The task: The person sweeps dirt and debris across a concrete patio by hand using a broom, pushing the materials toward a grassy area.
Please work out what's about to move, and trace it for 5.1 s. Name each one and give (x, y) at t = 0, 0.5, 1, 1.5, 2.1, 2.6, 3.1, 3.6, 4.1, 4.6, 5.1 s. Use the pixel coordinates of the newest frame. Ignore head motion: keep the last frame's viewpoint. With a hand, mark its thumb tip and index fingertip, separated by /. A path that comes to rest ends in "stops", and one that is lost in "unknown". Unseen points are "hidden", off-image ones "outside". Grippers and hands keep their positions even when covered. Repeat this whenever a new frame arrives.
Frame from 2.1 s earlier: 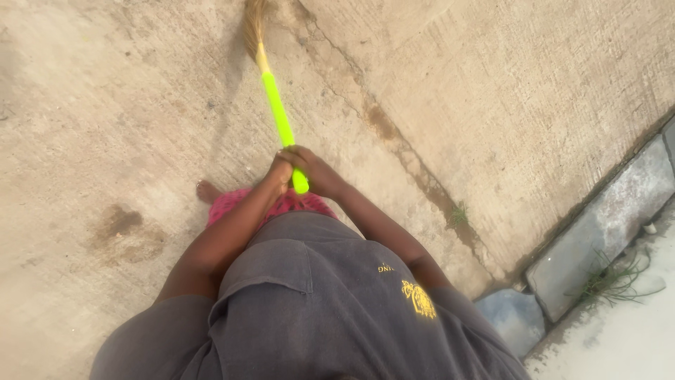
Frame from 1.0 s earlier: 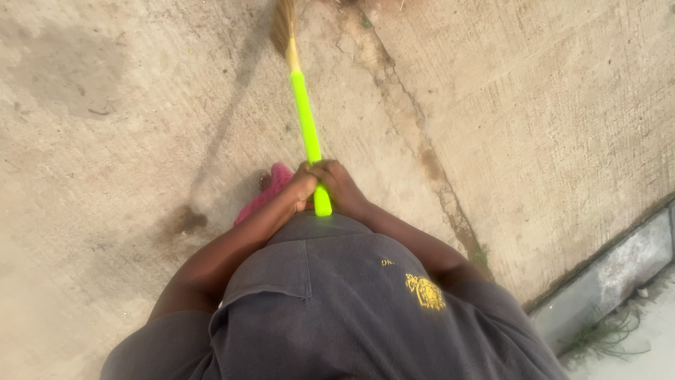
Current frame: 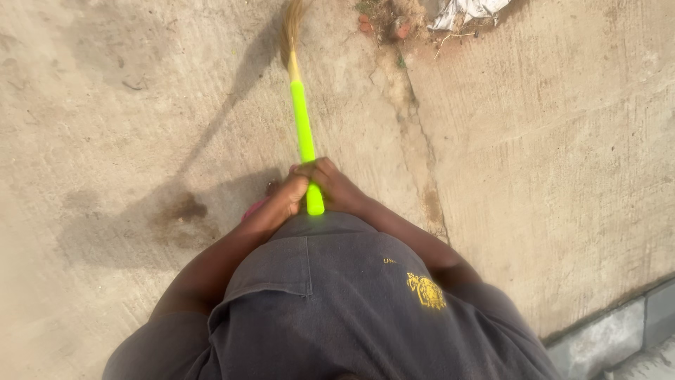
grass broom with neon green handle: (298, 97) (284, 50) (351, 14) outside outside outside outside outside outside outside outside
left hand: (321, 165)/(326, 170) (318, 115)/(322, 114) (346, 66)/(353, 68) outside/(349, 3) outside outside outside outside outside outside outside
right hand: (304, 198)/(294, 171) (314, 148)/(299, 121) (354, 75)/(342, 50) (340, 4)/outside outside outside outside outside outside outside outside

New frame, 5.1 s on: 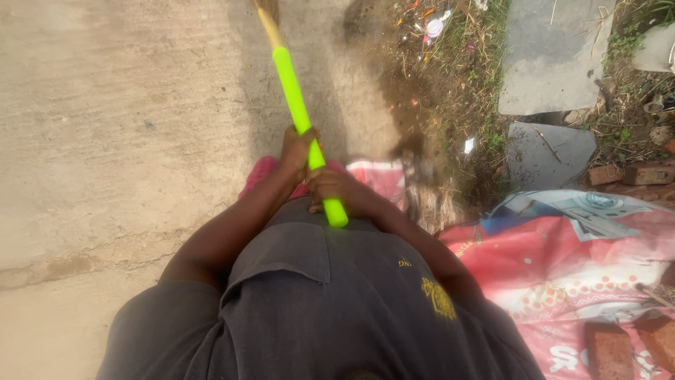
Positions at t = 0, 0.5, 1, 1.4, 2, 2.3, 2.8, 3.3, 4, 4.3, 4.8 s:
grass broom with neon green handle: (285, 68) (302, 83) outside (241, 30) outside outside outside outside outside outside outside
left hand: (317, 130)/(313, 132) (342, 117)/(340, 124) (276, 69)/(273, 71) (284, 75)/(282, 77) (299, 25)/(289, 24) (249, 15)/(247, 22) outside outside outside outside outside
right hand: (312, 212)/(315, 203) (326, 163)/(328, 151) (249, 140)/(251, 127) (263, 102)/(266, 90) (300, 80)/(300, 71) (250, 40)/(253, 25) outside outside outside outside outside

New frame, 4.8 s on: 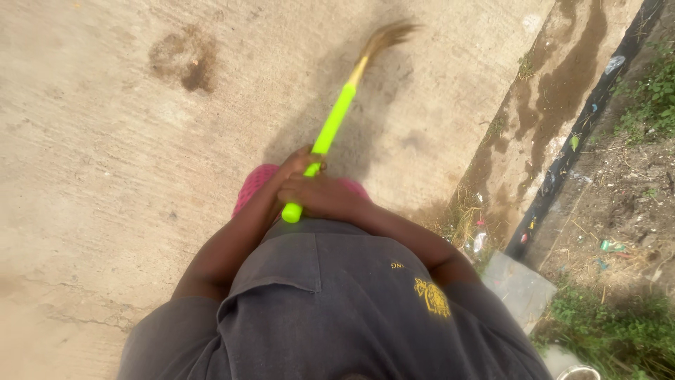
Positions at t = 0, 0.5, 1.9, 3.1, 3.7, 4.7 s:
grass broom with neon green handle: (343, 100) (254, 66) outside outside outside outside
left hand: (325, 157)/(326, 153) (278, 114)/(274, 110) (222, 61)/(222, 59) (186, 51)/(178, 54) (190, 26)/(199, 30) outside
right hand: (294, 207)/(289, 200) (247, 141)/(243, 136) (159, 79)/(152, 79) (195, 89)/(185, 90) (102, 46)/(94, 35) (6, 15)/outside

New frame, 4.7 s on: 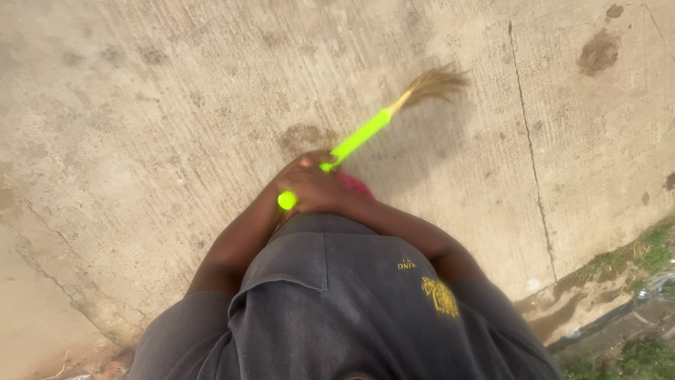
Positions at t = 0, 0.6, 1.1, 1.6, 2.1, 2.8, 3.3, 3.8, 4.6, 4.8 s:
grass broom with neon green handle: (374, 123) (272, 44) (369, 6) outside outside outside outside (406, 3) (416, 64) (474, 71)
left hand: (328, 162)/(334, 163) (291, 90)/(292, 98) (322, 84)/(318, 67) (285, 27)/(281, 29) outside outside outside (362, 42)/(360, 51) (365, 97)/(367, 99) (401, 80)/(404, 86)
right hand: (286, 207)/(286, 193) (281, 132)/(281, 122) (280, 100)/(267, 86) (257, 37)/(254, 25) outside outside outside (319, 29)/(320, 21) (342, 83)/(337, 74) (347, 63)/(343, 60)

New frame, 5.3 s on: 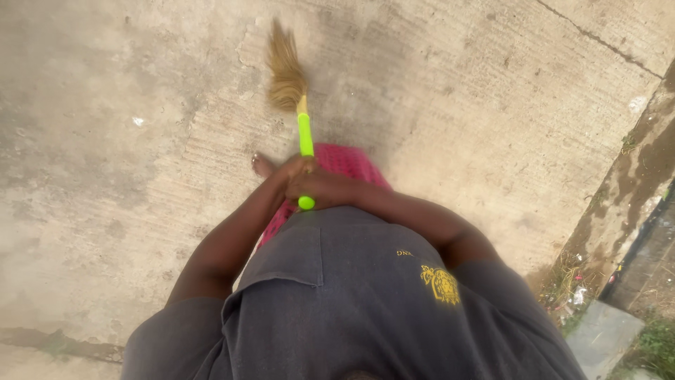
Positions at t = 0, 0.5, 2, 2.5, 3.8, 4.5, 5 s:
grass broom with neon green handle: (304, 123) (330, 86) outside outside outside outside outside
left hand: (315, 157)/(314, 159) (266, 155)/(278, 136) (144, 62)/(145, 63) (226, 38)/(238, 32) outside outside outside
right hand: (297, 211)/(299, 205) (212, 187)/(203, 180) (116, 112)/(116, 102) (169, 55)/(172, 44) outside outside outside

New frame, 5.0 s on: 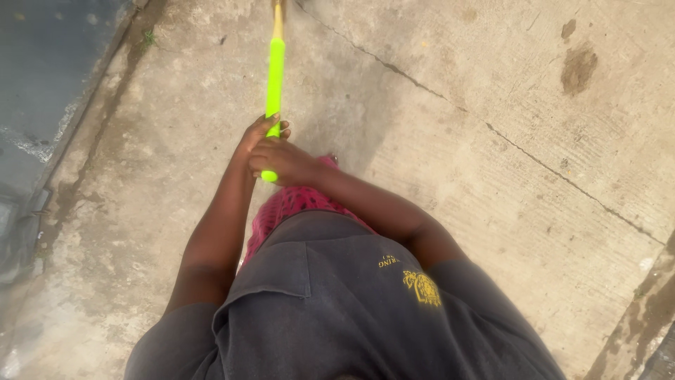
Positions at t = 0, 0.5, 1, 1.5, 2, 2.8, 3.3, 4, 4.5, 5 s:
grass broom with neon green handle: (276, 57) (351, 49) outside (438, 19) outside outside outside outside outside outside
left hand: (282, 113)/(283, 111) (339, 107)/(338, 100) (336, 57)/(333, 52) (382, 37)/(389, 39) outside outside outside outside outside outside
right hand: (259, 175)/(259, 173) (314, 128)/(311, 124) (319, 88)/(319, 80) (347, 23)/(349, 6) outside outside outside outside outside outside

